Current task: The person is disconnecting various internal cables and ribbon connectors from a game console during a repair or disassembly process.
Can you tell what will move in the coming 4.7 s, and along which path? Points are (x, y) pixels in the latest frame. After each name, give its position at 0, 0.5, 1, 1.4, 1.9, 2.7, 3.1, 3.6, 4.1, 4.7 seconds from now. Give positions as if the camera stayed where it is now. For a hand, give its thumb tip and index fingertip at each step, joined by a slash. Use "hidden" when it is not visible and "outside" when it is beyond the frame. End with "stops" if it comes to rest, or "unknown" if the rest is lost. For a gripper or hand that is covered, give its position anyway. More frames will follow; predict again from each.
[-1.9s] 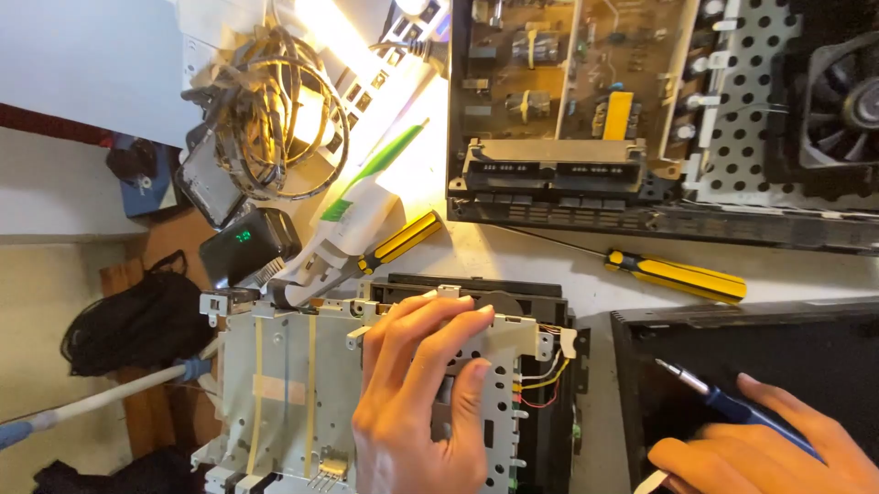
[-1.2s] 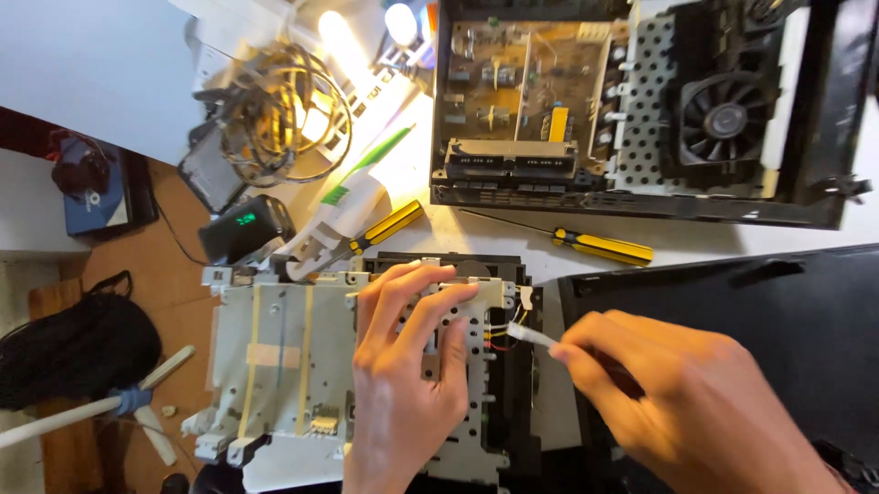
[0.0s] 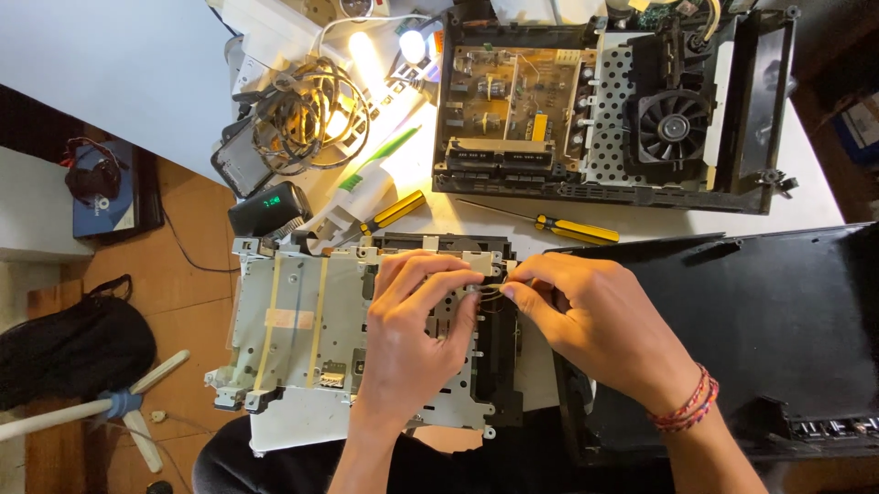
white flat ribbon cable: (508, 290) (517, 294) (514, 290) (511, 294) (509, 283) (505, 282) (503, 284) (537, 295) (535, 292) (506, 289)
left hand: (474, 291)/(481, 281) (479, 296)/(486, 278) (446, 298)/(457, 258) (450, 292)/(459, 260) (446, 293)/(459, 266) (444, 294)/(457, 267) stops
right hand: (510, 291)/(507, 290) (515, 300)/(511, 281) (526, 299)/(513, 290) (522, 296)/(509, 282) (522, 289)/(511, 275) (518, 290)/(508, 277) (518, 290)/(508, 279) (512, 295)/(505, 286) (509, 293)/(504, 281) (505, 293)/(500, 281)

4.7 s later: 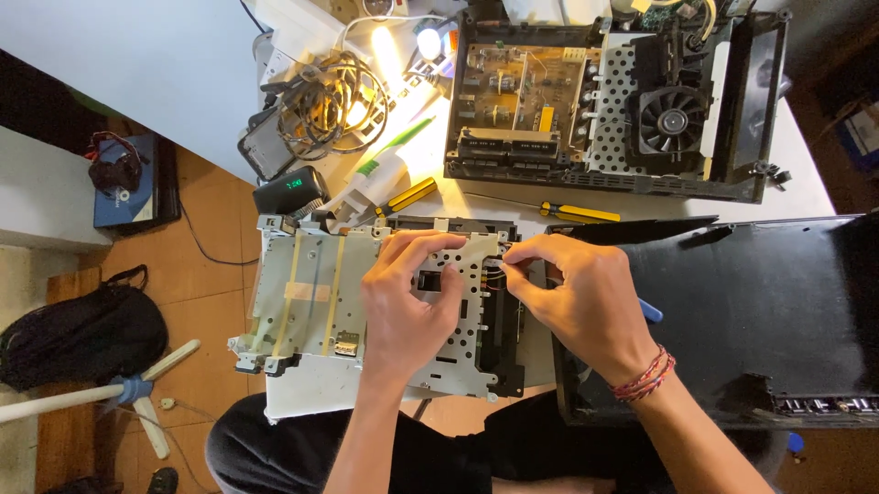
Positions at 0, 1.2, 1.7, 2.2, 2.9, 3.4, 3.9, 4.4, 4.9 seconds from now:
white flat ribbon cable: (508, 263) (502, 263) (547, 270) (549, 271) (551, 271) (549, 269) (551, 265) (581, 360) (579, 368)
left hand: (448, 270)/(466, 244) (451, 272)/(467, 246) (475, 284)/(497, 269) (490, 277)/(500, 266) (465, 266)/(495, 256) (493, 266)/(501, 254) (484, 269)/(504, 259) (477, 276)/(499, 260) (477, 274)/(493, 258)
right hand: (508, 267)/(503, 257) (510, 269)/(497, 258) (506, 272)/(499, 261) (513, 275)/(517, 244) (514, 270)/(514, 259) (513, 263)/(517, 251) (519, 263)/(514, 237) (514, 265)/(514, 238) (517, 262)/(512, 249)

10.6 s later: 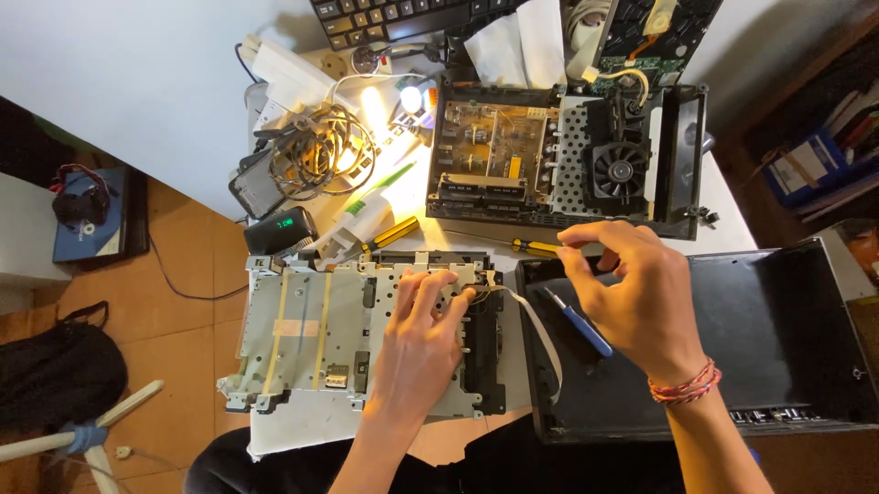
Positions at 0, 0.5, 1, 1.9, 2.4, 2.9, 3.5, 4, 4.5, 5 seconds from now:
black console half with fan, power board and attached drive: (566, 159) (566, 159) (566, 159) (566, 159) (566, 159) (566, 159) (563, 161) (565, 163) (568, 154) (591, 140)
right hand: (565, 255)/(559, 249) (580, 266)/(574, 256) (546, 266)/(536, 252) (608, 256)/(584, 232) (560, 263)/(561, 247) (548, 269)/(554, 246) (568, 236)/(565, 212) (572, 232)/(573, 218) (595, 221)/(573, 209) (655, 199)/(610, 192)

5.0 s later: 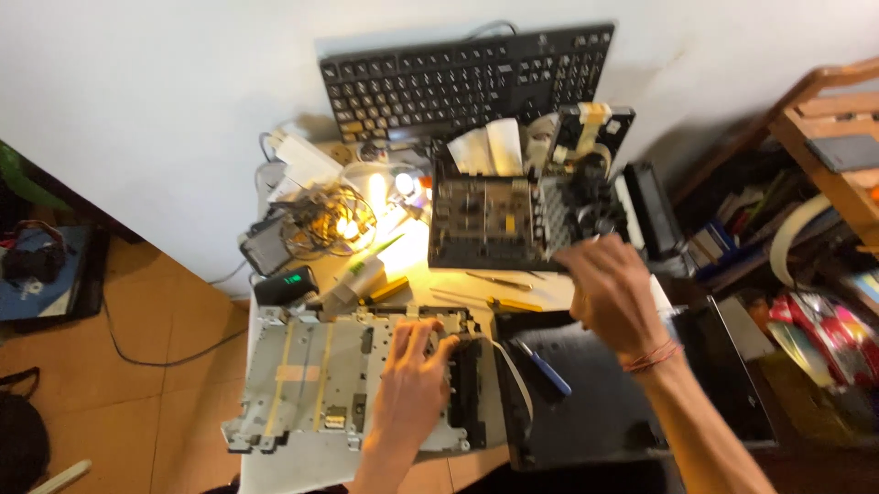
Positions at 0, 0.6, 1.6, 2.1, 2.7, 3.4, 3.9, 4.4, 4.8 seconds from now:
white flat ribbon cable: (518, 376) (518, 376) (518, 376) (518, 376) (518, 376) (530, 409) (529, 410) (529, 417) (530, 420)
black console half with fan, power board and attached drive: (544, 220) (632, 137) (513, 237) (508, 238) (517, 241) stops
left hand: (430, 365)/(455, 336) (426, 365)/(457, 343) (426, 361)/(453, 341) (420, 363)/(455, 339) (431, 358)/(455, 338) (425, 360)/(450, 326) (410, 351)/(431, 327) (413, 352)/(433, 334) (418, 348)/(434, 337)
right hand: (591, 262)/(560, 256) (687, 198)/(662, 196) (552, 273)/(529, 265) (562, 284)/(527, 271) (535, 290)/(524, 281) (470, 340)/(462, 334) (470, 337)/(460, 335) (478, 338)/(453, 337) (483, 340)/(453, 337)

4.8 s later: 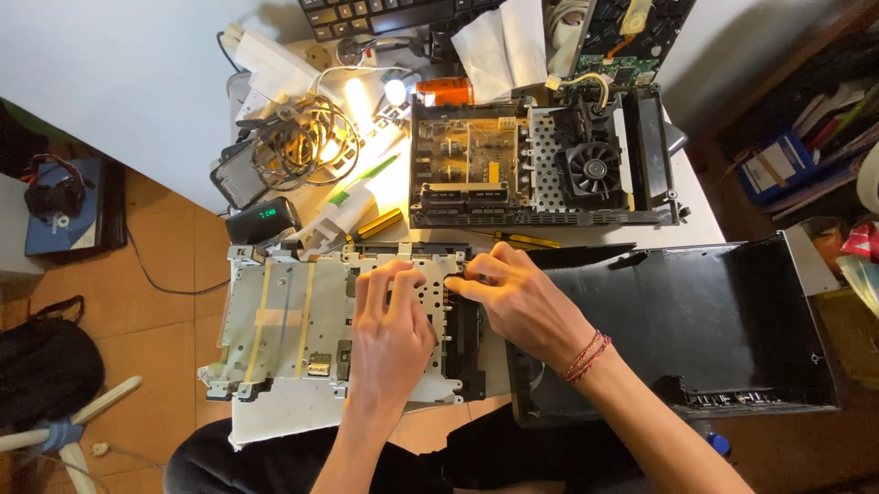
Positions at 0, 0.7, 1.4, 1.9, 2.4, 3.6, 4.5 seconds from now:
white flat ribbon cable: (540, 373) (533, 350) (524, 345) (541, 357) (537, 348) stops
left hand: (407, 295)/(425, 283) (435, 334)/(446, 298) (480, 336)/(453, 281) (480, 339)/(450, 284) (492, 352)/(450, 293) (503, 359)/(449, 289) (500, 344)/(449, 291)
right hand: (487, 284)/(451, 281) (471, 280)/(472, 273) (477, 273)/(472, 253) (476, 280)/(475, 280) (473, 274)/(476, 265) (478, 277)/(456, 258) (481, 278)/(457, 258)

